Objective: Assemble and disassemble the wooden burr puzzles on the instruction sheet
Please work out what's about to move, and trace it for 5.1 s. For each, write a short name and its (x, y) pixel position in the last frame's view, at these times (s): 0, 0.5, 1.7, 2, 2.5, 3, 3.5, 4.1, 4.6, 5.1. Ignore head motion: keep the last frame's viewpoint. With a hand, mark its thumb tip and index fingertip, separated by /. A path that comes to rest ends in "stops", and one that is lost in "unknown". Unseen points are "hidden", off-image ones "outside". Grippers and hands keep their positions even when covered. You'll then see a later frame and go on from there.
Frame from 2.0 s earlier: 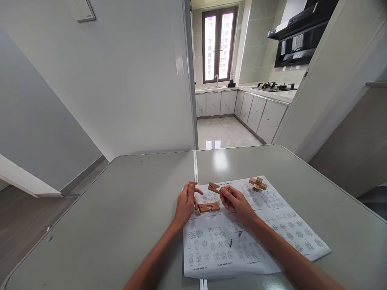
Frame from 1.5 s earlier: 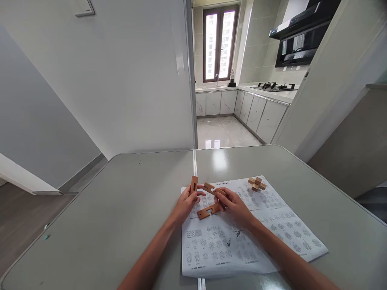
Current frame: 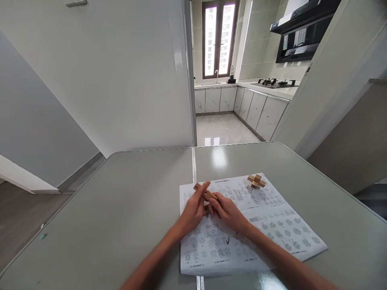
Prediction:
dark wooden cross puzzle: (201, 191) (202, 191) (202, 188) (194, 184) (197, 186) (206, 191) (211, 199) (207, 193) (205, 199) (205, 202)
flat notched wooden piece: (207, 209) (207, 209) (207, 209) (202, 212) (204, 210) (218, 187) (213, 193) hidden hidden hidden
left hand: (205, 197)/(209, 182) (207, 205)/(214, 186) (206, 195)/(208, 187) (194, 187)/(196, 182) (194, 186)/(198, 184) (206, 193)/(210, 192) (210, 198)/(214, 199) (202, 192)/(208, 194) (204, 196)/(208, 187) (207, 202)/(208, 190)
right hand: (211, 198)/(211, 207) (211, 200)/(212, 208) (210, 198)/(209, 202) (205, 214)/(203, 206) (204, 211)/(210, 215) (223, 186)/(223, 195) (220, 190)/(215, 197) (218, 189)/(214, 194) (210, 198)/(206, 202) (212, 198)/(207, 206)

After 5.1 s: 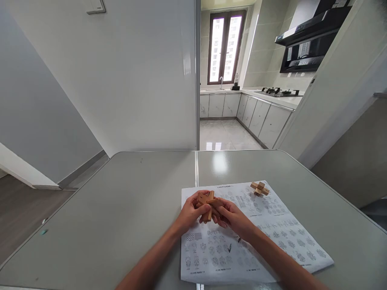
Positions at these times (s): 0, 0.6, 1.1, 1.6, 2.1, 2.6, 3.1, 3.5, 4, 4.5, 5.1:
dark wooden cross puzzle: (209, 205) (226, 186) (240, 183) stops
left hand: (211, 206)/(211, 194) (199, 188)/(205, 188) (208, 196)/(210, 199) (211, 198)/(210, 205) stops
right hand: (216, 202)/(210, 210) (227, 191)/(226, 194) (222, 194)/(222, 196) (211, 206)/(211, 211) (211, 209)/(208, 211) stops

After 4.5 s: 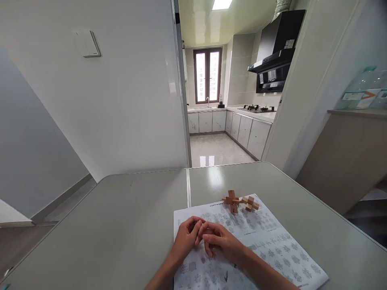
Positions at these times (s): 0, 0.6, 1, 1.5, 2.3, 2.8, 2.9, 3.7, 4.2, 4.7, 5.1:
light wooden burr puzzle: (250, 204) (250, 204) (250, 204) (250, 204) (250, 204) (250, 204) (250, 204) (259, 200) (214, 211) (202, 219) (196, 214)
left hand: (204, 220)/(207, 226) (203, 220)/(206, 226) (203, 220)/(207, 226) (204, 220)/(207, 226) (204, 221)/(206, 227) (204, 222)/(206, 226) (204, 221)/(206, 226) (204, 222)/(206, 227) (199, 218)/(203, 223) (200, 220)/(200, 227) (193, 215)/(195, 219)
right hand: (203, 238)/(202, 238) (203, 236)/(202, 238) (203, 236)/(203, 237) (203, 236)/(202, 238) (212, 220)/(210, 223) (258, 193)/(258, 194) (254, 194)/(254, 195) (265, 191)/(261, 197) (220, 194)/(213, 202) (211, 207)/(201, 215) (206, 211)/(204, 224)

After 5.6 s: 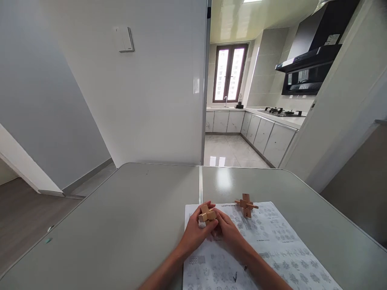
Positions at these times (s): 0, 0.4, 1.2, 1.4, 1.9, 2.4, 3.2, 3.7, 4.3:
left hand: (217, 222)/(210, 202) (217, 229)/(211, 206) (219, 237)/(216, 212) (219, 237)/(216, 213) (213, 233)/(215, 213) (215, 227)/(214, 212) (215, 225)/(209, 205) (216, 225)/(209, 204) (217, 228)/(213, 208)
right hand: (214, 209)/(205, 214) (213, 216)/(210, 223) (215, 224)/(211, 226) (214, 226)/(210, 228) (213, 223)/(210, 231) (210, 220)/(206, 230) (211, 224)/(208, 217) (211, 221)/(206, 216) (211, 220)/(208, 225)

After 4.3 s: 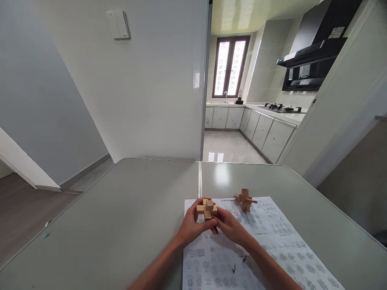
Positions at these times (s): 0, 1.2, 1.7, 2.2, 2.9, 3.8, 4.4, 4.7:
light wooden burr puzzle: (207, 209) (208, 208) (208, 207) (214, 204) (214, 206) (207, 203) (189, 200) (190, 202)
left hand: (216, 222)/(212, 203) (220, 220)/(213, 203) (217, 222)/(213, 205) (201, 206)/(193, 197) (208, 206)/(209, 213) (200, 198)/(202, 206) (184, 198)/(180, 206) (189, 204)/(184, 211)
right hand: (210, 214)/(207, 220) (215, 206)/(207, 198) (214, 206)/(208, 205) (219, 200)/(216, 209) (216, 202)/(211, 207) (214, 210)/(210, 221) (211, 208)/(214, 214) (211, 208)/(215, 213)

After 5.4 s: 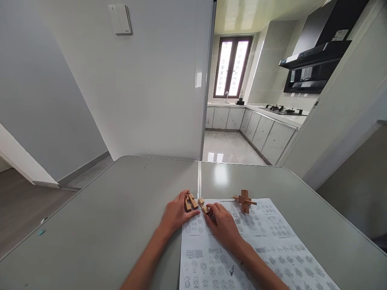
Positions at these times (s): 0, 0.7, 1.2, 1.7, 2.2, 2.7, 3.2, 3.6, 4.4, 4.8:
dark wooden cross puzzle: (245, 201) (245, 201) (245, 201) (245, 201) (248, 198) (234, 190) (207, 209) (206, 209) (203, 205) (206, 209)
left hand: (198, 212)/(191, 193) (202, 218)/(200, 201) (200, 214)/(195, 200) (200, 212)/(194, 200) (200, 210)/(193, 194) (197, 200)/(194, 196) (211, 225)/(211, 199) (210, 220)/(208, 197) (208, 215)/(204, 195) (213, 222)/(207, 193)
right hand: (207, 213)/(206, 210) (207, 214)/(199, 211) (208, 215)/(201, 211) (220, 198)/(216, 199) (248, 190)/(237, 191) (227, 193)/(223, 201) (204, 219)/(213, 233) (205, 217)/(208, 234) (217, 205)/(211, 216) (216, 202)/(219, 220)

